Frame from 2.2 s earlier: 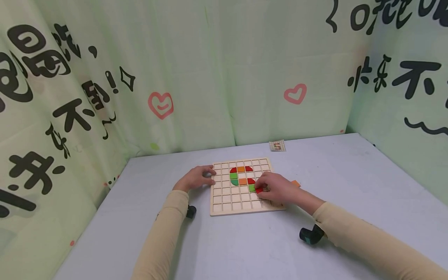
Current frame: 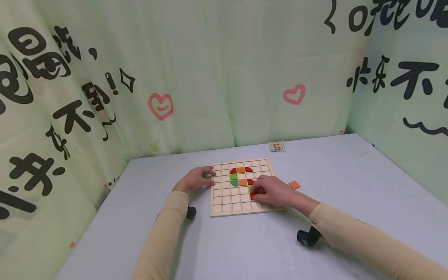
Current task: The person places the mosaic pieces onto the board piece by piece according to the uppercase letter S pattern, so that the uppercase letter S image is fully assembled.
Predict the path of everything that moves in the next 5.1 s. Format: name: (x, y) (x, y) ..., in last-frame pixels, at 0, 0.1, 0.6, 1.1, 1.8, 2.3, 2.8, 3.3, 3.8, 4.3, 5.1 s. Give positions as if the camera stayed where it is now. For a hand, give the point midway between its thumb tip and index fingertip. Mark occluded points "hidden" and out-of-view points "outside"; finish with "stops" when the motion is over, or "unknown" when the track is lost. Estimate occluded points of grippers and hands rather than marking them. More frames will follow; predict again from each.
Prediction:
orange square mosaic piece: (295, 185) (295, 185) (295, 185) (295, 185) (294, 184) (293, 179) (293, 178) (289, 173) (276, 177) (260, 182) (247, 192)
right hand: (258, 194) (260, 193) (283, 176) (295, 177) (295, 182) (295, 179) (294, 178) (291, 173) (278, 176) (263, 182) (249, 193)

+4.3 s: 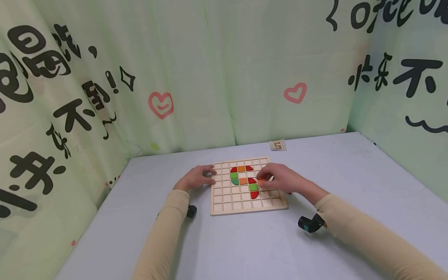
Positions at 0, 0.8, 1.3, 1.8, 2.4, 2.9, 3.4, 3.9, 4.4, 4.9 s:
orange square mosaic piece: (261, 181) (247, 191) (246, 196) stops
right hand: (264, 181) (250, 191) (249, 195) (249, 195) (248, 195) (248, 195) (248, 195) (260, 183) (285, 179) (288, 186)

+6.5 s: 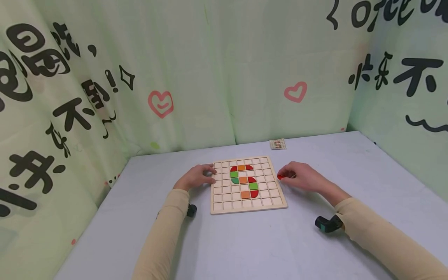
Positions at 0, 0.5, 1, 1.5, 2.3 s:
red quarter-circle mosaic piece: (281, 177) (263, 181) (247, 188) (239, 192) (236, 195)
right hand: (285, 177) (266, 182) (250, 189) (243, 194) (240, 196)

